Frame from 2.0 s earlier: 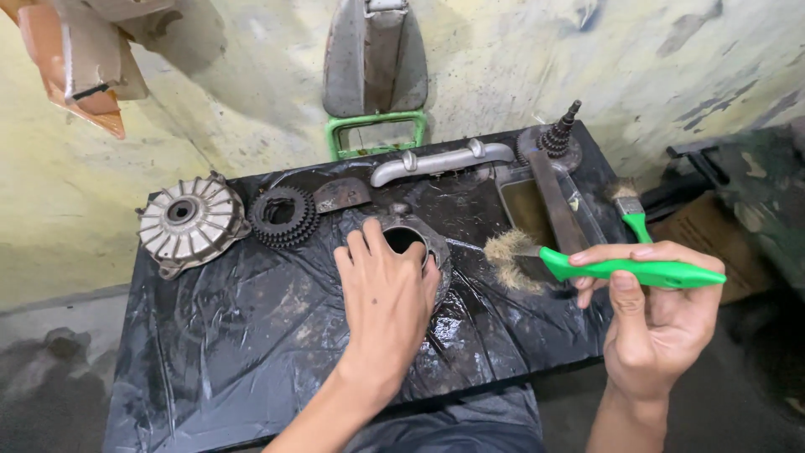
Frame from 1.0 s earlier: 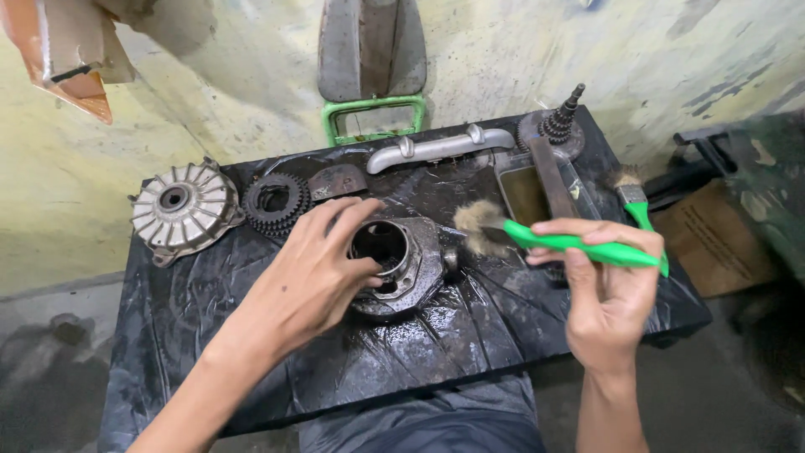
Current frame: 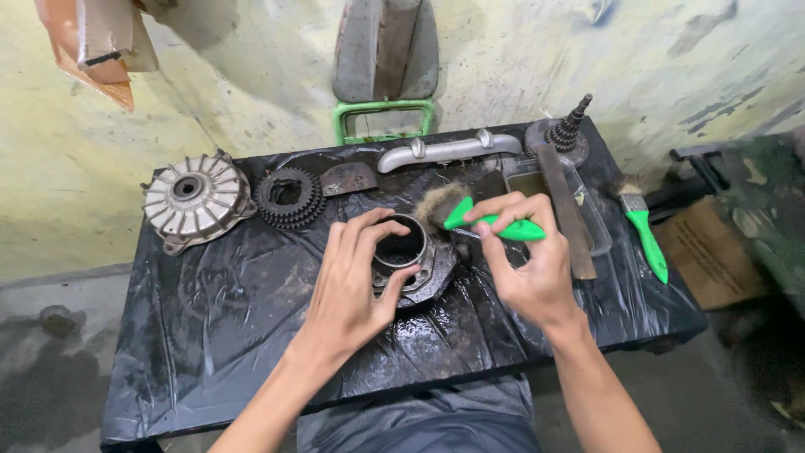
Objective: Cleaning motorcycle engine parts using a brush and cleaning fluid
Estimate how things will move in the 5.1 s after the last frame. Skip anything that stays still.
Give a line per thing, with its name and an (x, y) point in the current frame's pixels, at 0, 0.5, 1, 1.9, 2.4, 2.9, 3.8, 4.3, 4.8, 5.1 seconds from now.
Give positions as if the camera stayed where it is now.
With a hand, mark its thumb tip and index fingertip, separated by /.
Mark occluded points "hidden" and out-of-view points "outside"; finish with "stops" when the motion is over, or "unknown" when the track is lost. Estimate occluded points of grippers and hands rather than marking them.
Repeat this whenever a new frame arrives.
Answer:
green-handled brush with splayed bristles: (478, 219) (494, 242) (504, 264) (521, 243) (484, 217) (461, 215) (452, 214) (512, 261) (502, 257) (456, 210)
left hand: (418, 269)/(407, 230) (314, 170)/(309, 148) (254, 185)/(268, 171) (276, 185)/(284, 177) (276, 183)/(286, 177) (277, 184)/(286, 179) (280, 186)/(289, 179) (277, 188)/(290, 178) (275, 190)/(289, 177) (281, 186)/(292, 179)
right hand: (482, 222)/(499, 229) (496, 246)/(512, 252) (514, 271)/(539, 273) (532, 241)/(556, 249) (493, 215)/(510, 223) (471, 221)/(488, 226) (463, 215)/(477, 221) (522, 271)/(546, 275) (513, 258)/(536, 265) (466, 210)/(481, 215)

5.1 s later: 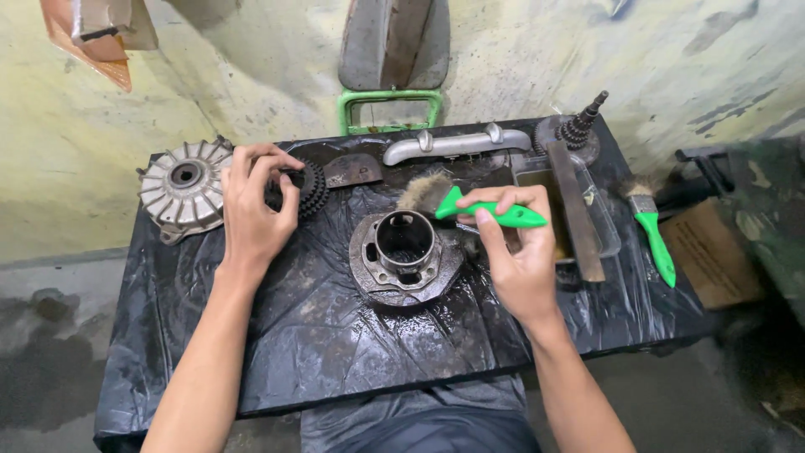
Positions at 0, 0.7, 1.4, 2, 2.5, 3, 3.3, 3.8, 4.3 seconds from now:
green-handled brush with splayed bristles: (472, 208) (479, 204) (530, 253) (520, 310) (500, 280) (519, 241) (484, 271) (464, 295) (396, 268)
left hand: (287, 176)/(298, 169) (285, 175)/(297, 169) (308, 188)/(322, 181) (320, 196)/(334, 187) (317, 193)/(331, 186) stops
right hand: (483, 208)/(498, 214) (488, 204)/(504, 207) (542, 256)/(566, 262) (532, 314)/(559, 323) (500, 296)/(499, 299) (518, 231)/(534, 224) (486, 251)/(507, 242) (465, 277)/(489, 271) (387, 275)/(403, 253)

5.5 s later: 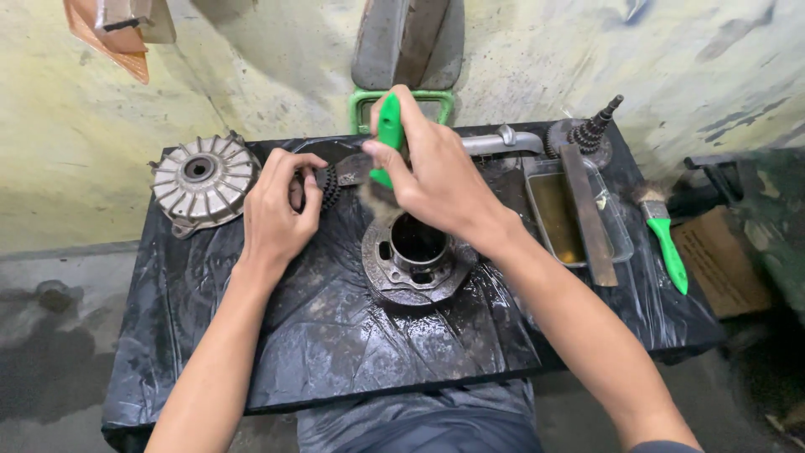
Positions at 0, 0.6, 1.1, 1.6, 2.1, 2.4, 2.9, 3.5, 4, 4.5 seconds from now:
green-handled brush with splayed bristles: (386, 157) (419, 152) (481, 192) (511, 184) (533, 207) (486, 161) (537, 220) (509, 224) (545, 281) (488, 213)
right hand: (364, 144)/(379, 135) (406, 137)/(415, 131) (474, 164)/(486, 158) (515, 154)/(529, 148) (539, 173)/(558, 174) (499, 136)/(512, 130) (542, 204)/(560, 199) (513, 229)/(526, 236) (553, 293)/(573, 300) (496, 221)/(510, 228)

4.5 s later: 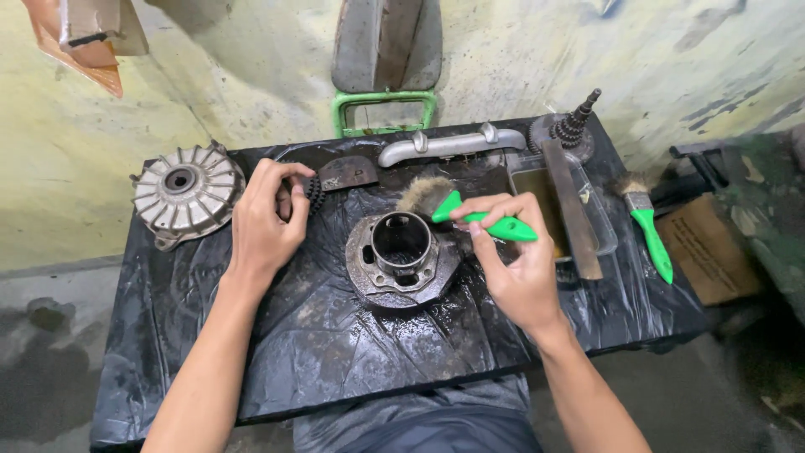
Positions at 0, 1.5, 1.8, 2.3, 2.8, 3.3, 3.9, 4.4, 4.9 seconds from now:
green-handled brush with splayed bristles: (465, 214) (516, 307) (520, 269) (481, 227) (502, 291) (466, 220) (523, 278) (474, 216) (500, 323)
right hand: (474, 221)/(488, 228) (531, 314)/(548, 324) (533, 280)/(551, 284) (489, 235)/(503, 247) (521, 305)/(537, 313) (477, 227)/(491, 232) (540, 277)/(562, 294) (484, 218)/(499, 229) (511, 338)/(531, 346)

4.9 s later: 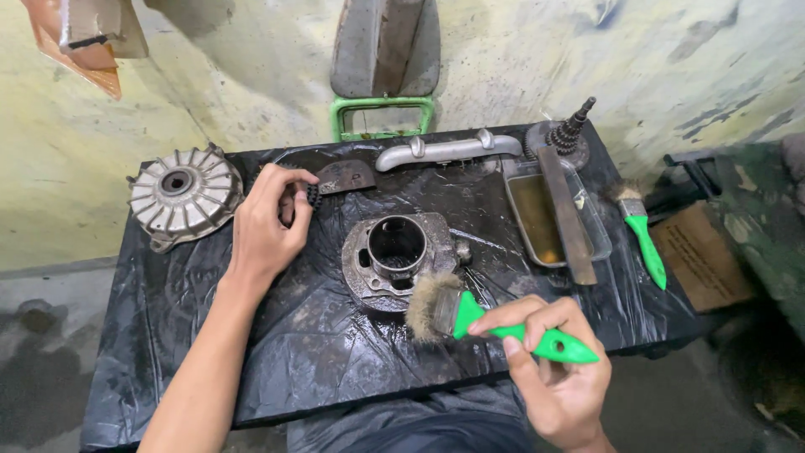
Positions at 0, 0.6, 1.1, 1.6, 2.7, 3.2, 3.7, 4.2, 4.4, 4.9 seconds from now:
green-handled brush with splayed bristles: (498, 326) (452, 211) (521, 290) (420, 316) (332, 209) (358, 168) (364, 162) (387, 150) (414, 151) (425, 159)
left hand: (298, 191)/(314, 183) (299, 189)/(312, 179) (297, 193)/(312, 182) (295, 191)/(309, 182) (290, 188)/(299, 176) stops
right hand: (509, 341)/(529, 348) (462, 216)/(475, 224) (534, 301)/(554, 309) (427, 333)/(446, 320) (336, 205)/(309, 187) (353, 161)/(344, 134) (355, 161)/(346, 132) (373, 153)/(371, 127) (407, 145)/(401, 123) (420, 150)/(410, 129)

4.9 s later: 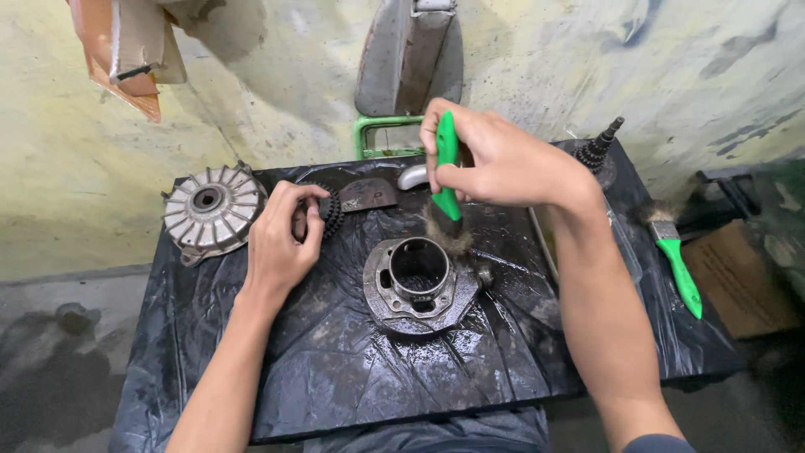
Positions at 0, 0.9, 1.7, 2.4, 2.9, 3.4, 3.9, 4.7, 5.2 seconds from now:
green-handled brush with splayed bristles: (447, 182) (487, 230) (478, 213) (483, 197) (499, 233) (486, 181) (497, 211) (489, 206) (484, 189)
right hand: (442, 174)/(433, 153) (484, 217)/(473, 208) (473, 197)/(465, 202) (481, 180)/(470, 182) (502, 218)/(497, 228) (489, 164)/(478, 168) (498, 193)/(491, 201) (490, 188)/(478, 197) (490, 178)/(475, 179)

